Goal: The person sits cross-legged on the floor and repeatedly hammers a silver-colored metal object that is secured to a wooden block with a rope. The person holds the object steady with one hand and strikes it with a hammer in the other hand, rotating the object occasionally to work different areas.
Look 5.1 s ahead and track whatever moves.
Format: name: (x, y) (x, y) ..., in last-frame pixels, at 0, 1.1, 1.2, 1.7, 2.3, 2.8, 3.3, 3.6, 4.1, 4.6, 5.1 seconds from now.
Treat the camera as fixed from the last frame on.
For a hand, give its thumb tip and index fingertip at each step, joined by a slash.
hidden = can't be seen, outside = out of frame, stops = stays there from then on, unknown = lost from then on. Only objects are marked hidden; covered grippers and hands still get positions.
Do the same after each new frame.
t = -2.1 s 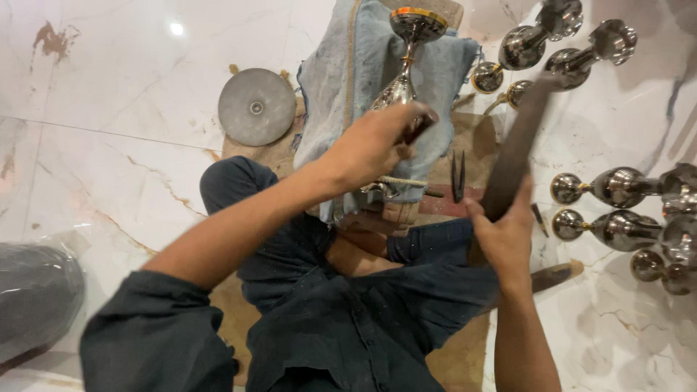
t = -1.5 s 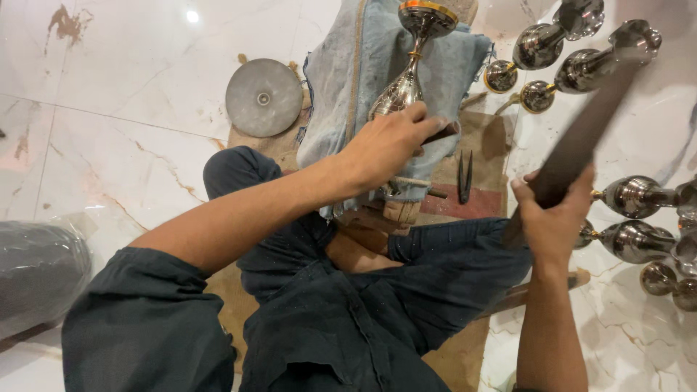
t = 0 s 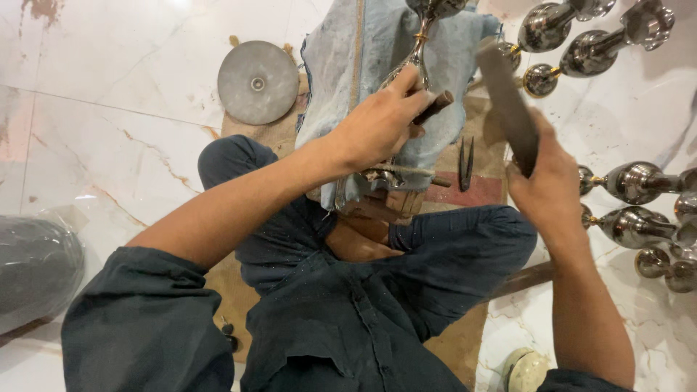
engraved silver vase: (405, 74) (413, 94) (411, 94) (409, 87) (411, 93) (416, 95) (420, 103) (414, 95) stops
long flat metal hammer bar: (514, 120) (545, 110) (506, 142) (522, 121) (507, 102) (509, 128) (480, 94) (476, 58) (512, 148) (414, 285) (414, 285)
short metal chisel: (432, 108) (408, 92) (413, 100) (419, 104) (402, 106) (406, 99) (401, 99) (393, 98) (290, 103) (332, 162) (360, 168)
beige rope: (403, 169) (403, 169) (403, 169) (403, 169) (403, 169) (403, 169) (403, 169) (403, 169) (403, 169) (395, 171) (388, 177)
left hand: (419, 130)/(428, 106) (422, 124)/(422, 86) (422, 127)/(423, 79) (420, 127)/(427, 89) (412, 126)/(405, 96) (418, 123)/(413, 77) (417, 120)/(407, 83) (411, 119)/(399, 90) (312, 91)/(307, 78) (360, 154)/(351, 166) (383, 178)/(371, 164)
right hand: (514, 166)/(526, 111) (528, 165)/(562, 95) (522, 176)/(541, 105) (549, 153)/(591, 79) (510, 136)/(518, 53) (556, 177)/(542, 111) (559, 138)/(536, 43) (529, 111)/(488, 24) (533, 194)/(542, 127) (429, 251)/(443, 232) (402, 191)/(406, 172)

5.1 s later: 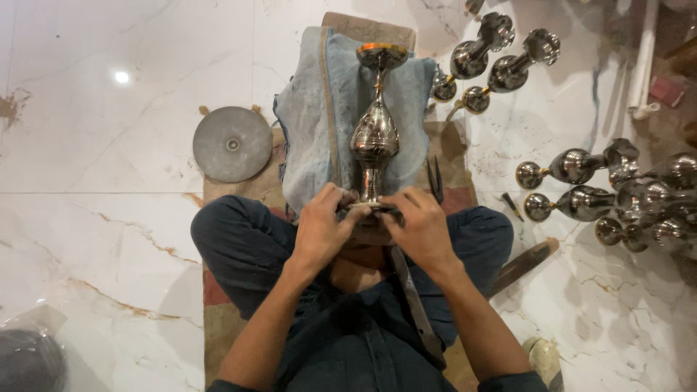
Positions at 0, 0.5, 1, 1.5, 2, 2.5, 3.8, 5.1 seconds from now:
engraved silver vase: (375, 134) (374, 140) (405, 122) (516, 124) (516, 108) stops
engraved silver vase: (573, 167) (573, 167) (573, 167) (573, 167) (573, 167) (565, 165) (379, 134) (331, 142)
short metal chisel: (344, 203) (346, 223) (334, 216) (335, 214) (335, 210) (337, 206) (377, 198) (436, 195)
beige rope: (370, 206) (371, 235) (375, 219) (385, 208) (386, 205) (388, 202) (307, 226) (307, 226)
left hand: (366, 208)/(353, 198) (349, 254)/(353, 235) (334, 232)/(343, 218) (338, 220)/(340, 211) (347, 214)/(337, 213) (353, 209)/(339, 209) (366, 218)/(369, 188) (299, 198)/(279, 160)
right hand: (385, 215)/(385, 199) (372, 245)/(367, 210) (427, 180)/(429, 174) (567, 82)/(560, 83) (599, 69)/(650, 55) (590, 145)/(609, 132) (378, 207)/(390, 167) (425, 193)/(445, 170)

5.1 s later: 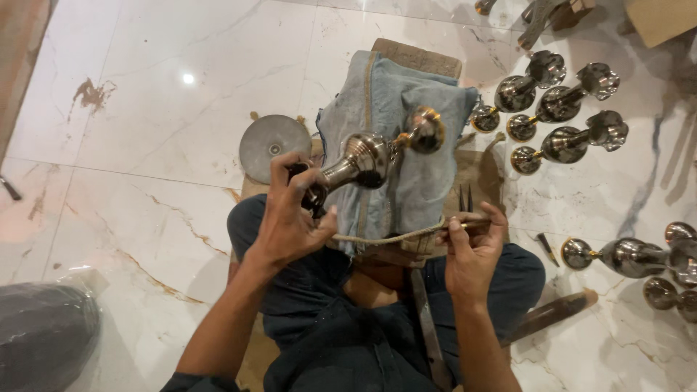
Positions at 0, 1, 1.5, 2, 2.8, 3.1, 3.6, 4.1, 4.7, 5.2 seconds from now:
engraved silver vase: (368, 159) (344, 167) (344, 169) (345, 171) (345, 173) (345, 174) (347, 174) (347, 174) (349, 177) (352, 178)
short metal chisel: (466, 224) (366, 196) (365, 200) (366, 207) (366, 211) (366, 211) (364, 210) (367, 213) (368, 219) (370, 223)
left hand: (331, 208)/(318, 169) (308, 230)/(313, 193) (309, 238)/(311, 195) (321, 230)/(303, 190) (321, 217)/(300, 198) (326, 227)/(296, 186) (318, 243)/(308, 200) (329, 239)/(300, 194) (300, 198)/(312, 213) (277, 191)/(328, 236)
right hand: (455, 220)/(479, 200) (336, 197)/(350, 189) (337, 198)/(357, 202) (339, 204)/(356, 206) (339, 209)/(359, 210) (339, 209)/(359, 209) (336, 206)/(354, 209) (339, 211)/(356, 212) (341, 213)/(361, 217) (343, 217)/(363, 223)

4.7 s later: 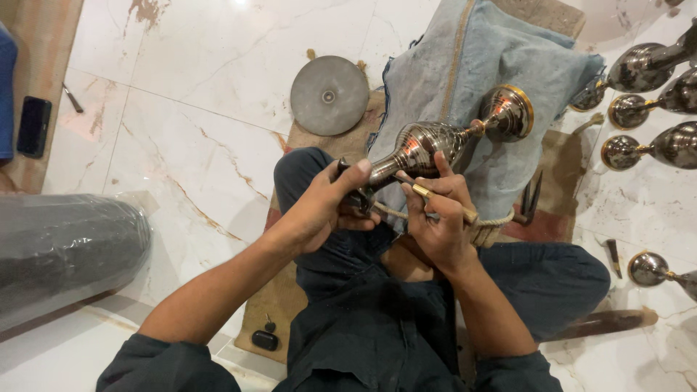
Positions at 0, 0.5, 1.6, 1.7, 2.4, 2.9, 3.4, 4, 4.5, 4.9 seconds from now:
engraved silver vase: (425, 148) (427, 149) (430, 148) (429, 149) (429, 145) (429, 151) (472, 117) (513, 125) stops
short metal chisel: (435, 199) (435, 203) (440, 192) (439, 193) (430, 191) (429, 203) (502, 221) (507, 233) (522, 220) (509, 185)
beige rope: (396, 213) (396, 213) (396, 213) (396, 213) (396, 213) (396, 213) (396, 213) (463, 227) (469, 198) (470, 199)
left hand: (362, 164)/(368, 178) (336, 150)/(381, 206) (382, 230)/(360, 160) (379, 226)/(360, 163) (379, 210)/(343, 159) (359, 177)/(353, 180) (438, 196)/(464, 204) (433, 225)/(440, 209) (447, 192)/(460, 177) (436, 185)/(437, 181)
right hand: (404, 186)/(428, 196) (405, 191)/(429, 203) (407, 185)/(430, 190) (405, 185)/(429, 192) (399, 183)/(422, 191) (399, 193)/(419, 199) (473, 229)/(483, 210) (468, 222)/(482, 216) (476, 206)/(486, 194) (478, 224)/(505, 203)

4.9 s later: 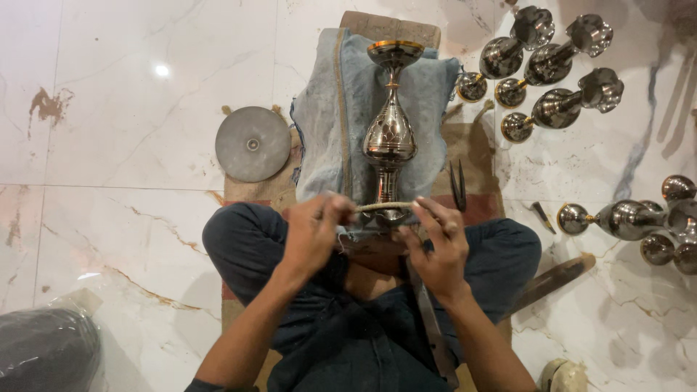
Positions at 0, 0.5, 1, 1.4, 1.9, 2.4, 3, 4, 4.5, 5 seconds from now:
long flat metal hammer bar: (428, 316) (428, 316) (506, 290) (509, 201) (495, 179) (526, 180) (507, 176) (553, 153) (460, 156) (476, 154)
short metal chisel: (415, 184) (383, 147) (425, 154) (422, 147) (421, 144) (409, 147) (418, 152) (414, 151) (395, 151) (392, 148)
beige rope: (384, 206) (401, 204) stops
left hand: (354, 201)/(355, 197) (374, 160)/(379, 139) (417, 175)/(430, 140) (410, 165)/(422, 139) (404, 162)/(412, 143) (403, 168)/(408, 142) (410, 171)/(420, 143) (408, 172)/(418, 145) (404, 171)/(402, 146) (405, 170)/(402, 142)
right hand: (400, 225)/(414, 201) (427, 274)/(448, 230) (488, 298)/(508, 264) (475, 230)/(511, 186) (476, 208)/(485, 158) (485, 198)/(497, 145) (490, 198)/(499, 155) (517, 180)/(560, 140) (539, 188)/(503, 133) (527, 195)/(523, 129)

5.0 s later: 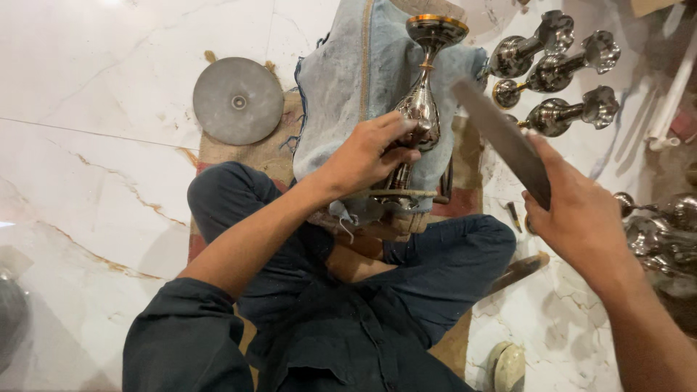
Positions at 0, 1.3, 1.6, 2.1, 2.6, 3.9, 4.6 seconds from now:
long flat metal hammer bar: (516, 155) (532, 154) (473, 184) (508, 168) (506, 161) (497, 133) (507, 145)
short metal chisel: (409, 133) (393, 120) (431, 136) (420, 132) (400, 141) (394, 128) (407, 125)
left hand: (418, 157)/(421, 127) (417, 142)/(407, 99) (433, 154)/(446, 120) (419, 150)/(428, 125) (410, 154)/(410, 134) (408, 146)/(402, 124) (418, 146)/(416, 106)
right hand: (526, 198)/(537, 134) (509, 201)/(563, 141) (472, 220)/(489, 168) (517, 194)/(522, 141) (521, 188)/(513, 130) (544, 166)/(521, 104) (528, 184)/(526, 117)

